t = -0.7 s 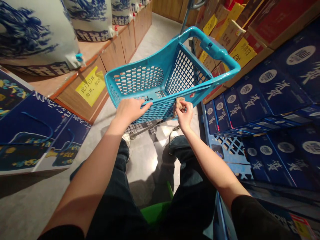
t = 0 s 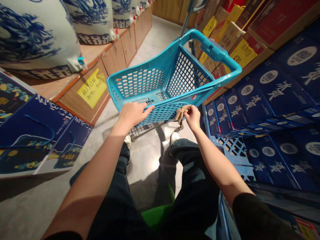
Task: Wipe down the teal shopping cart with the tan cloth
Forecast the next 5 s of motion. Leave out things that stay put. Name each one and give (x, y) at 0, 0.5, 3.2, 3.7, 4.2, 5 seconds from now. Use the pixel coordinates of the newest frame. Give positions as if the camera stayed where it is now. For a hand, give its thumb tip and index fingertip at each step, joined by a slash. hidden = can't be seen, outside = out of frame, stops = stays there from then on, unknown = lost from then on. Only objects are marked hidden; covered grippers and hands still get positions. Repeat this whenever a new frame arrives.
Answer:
tan cloth: (182, 113) (179, 115) hidden hidden (163, 128) hidden

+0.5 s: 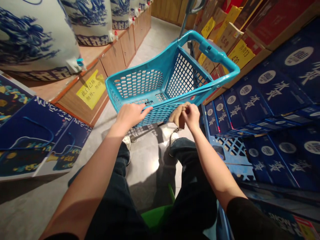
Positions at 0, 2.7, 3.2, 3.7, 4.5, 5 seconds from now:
tan cloth: (178, 115) hidden hidden (163, 129) hidden hidden
left hand: (149, 108)/(142, 112) (152, 108)/(145, 112) (152, 109)/(145, 113) (153, 110)/(146, 113) (149, 109)/(142, 113) (138, 112)/(130, 116)

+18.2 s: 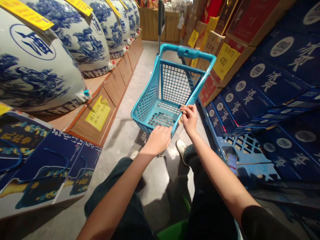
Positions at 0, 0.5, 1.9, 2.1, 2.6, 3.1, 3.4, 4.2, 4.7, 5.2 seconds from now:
teal shopping cart: (167, 100) (160, 96) (150, 97) (150, 96) (150, 96) (150, 97) (150, 96) (150, 96) (150, 95) (147, 91)
tan cloth: (182, 119) (184, 108) (169, 127) (166, 129) (168, 129) (167, 130) (150, 135) (170, 124) (184, 113) (172, 116)
left hand: (169, 135)/(171, 129) (150, 125)/(148, 127) (142, 119)/(146, 114) (142, 122)/(148, 115) (149, 122)/(154, 121) (148, 118)/(152, 117) (148, 117)/(150, 119) (148, 118)/(150, 120) (156, 125)/(156, 127) (153, 116)/(158, 114)
right hand: (184, 113)/(178, 110) (186, 113)/(178, 110) (173, 124)/(169, 123) (171, 123)/(168, 122) (173, 121)/(168, 121) (172, 121)/(167, 119) (155, 130)/(149, 130) (176, 117)/(172, 114) (185, 112)/(188, 113) (173, 114)/(177, 112)

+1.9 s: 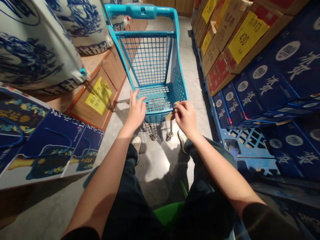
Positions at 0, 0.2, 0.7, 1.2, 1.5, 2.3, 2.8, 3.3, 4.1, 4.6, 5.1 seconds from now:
teal shopping cart: (151, 80) (152, 79) (152, 78) (152, 79) (152, 78) (152, 78) (151, 77) (149, 72) (138, 72) stops
tan cloth: (171, 115) (168, 117) (169, 117) (169, 118) (150, 122) (172, 111) (188, 101) (175, 104) (169, 95) (169, 105) (172, 105)
left hand: (142, 104)/(147, 99) (142, 107)/(149, 101) (150, 108)/(156, 108) (149, 104)/(153, 103) (148, 102)/(151, 105) (149, 103)/(151, 106) (157, 112)/(157, 114) (155, 102)/(160, 100) (142, 100)/(148, 99) (144, 100)/(150, 101) (145, 101)/(150, 101)
right hand: (176, 112)/(171, 111) (174, 110)/(170, 110) (175, 109)/(171, 108) (174, 108)/(170, 106) (155, 117)/(149, 117) (180, 105)/(176, 101) (190, 100)/(193, 102) (177, 101)/(181, 100) (169, 103)/(168, 99) (170, 106)/(168, 103) (173, 102)/(174, 100)

